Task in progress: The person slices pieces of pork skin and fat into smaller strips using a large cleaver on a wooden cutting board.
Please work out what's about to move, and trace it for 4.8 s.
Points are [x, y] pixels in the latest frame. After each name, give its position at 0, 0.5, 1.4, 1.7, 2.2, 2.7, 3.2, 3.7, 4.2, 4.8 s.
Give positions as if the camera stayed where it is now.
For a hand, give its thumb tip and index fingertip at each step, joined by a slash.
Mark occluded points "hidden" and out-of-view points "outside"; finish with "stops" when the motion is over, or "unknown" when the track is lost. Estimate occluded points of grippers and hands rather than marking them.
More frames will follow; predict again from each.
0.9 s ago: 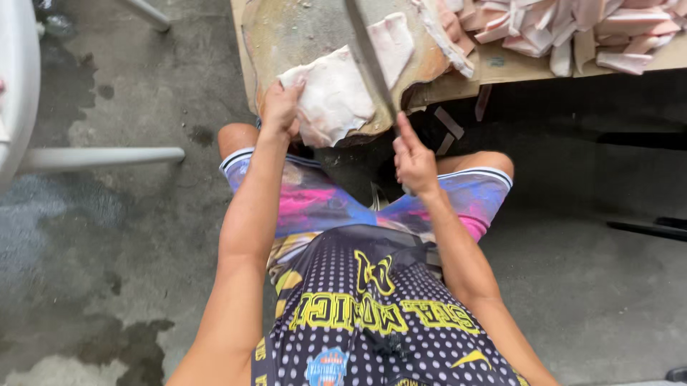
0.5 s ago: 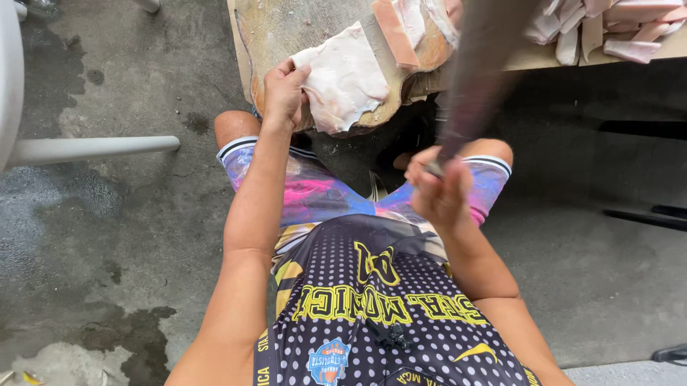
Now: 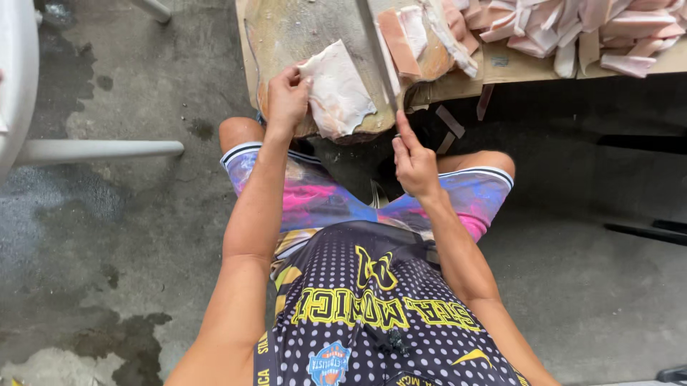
large steel cleaver: [382, 70] [343, 74] [331, 76] [328, 72] [331, 72] [368, 75] [417, 77] [442, 71] [387, 73] [394, 70]
white pork skin and fat piece: [337, 89] [328, 92] [313, 80] [309, 77] [317, 108] [306, 96] [358, 68] [349, 85] [354, 107] [360, 106]
left hand: [305, 70]/[306, 58] [309, 76]/[310, 74] [315, 78]/[316, 73] [313, 68]/[309, 71] [319, 103]/[320, 95] [308, 97]/[301, 85] [359, 91]/[371, 73] [352, 103]/[381, 63] [311, 122]/[381, 93] [341, 106]/[345, 84]
right hand: [394, 139]/[401, 107] [370, 156]/[367, 131] [360, 153]/[360, 124] [357, 151]/[358, 121] [351, 144]/[355, 112] [378, 168]/[393, 140] [408, 149]/[423, 120] [430, 146]/[450, 121] [402, 156]/[408, 127] [402, 154]/[409, 124]

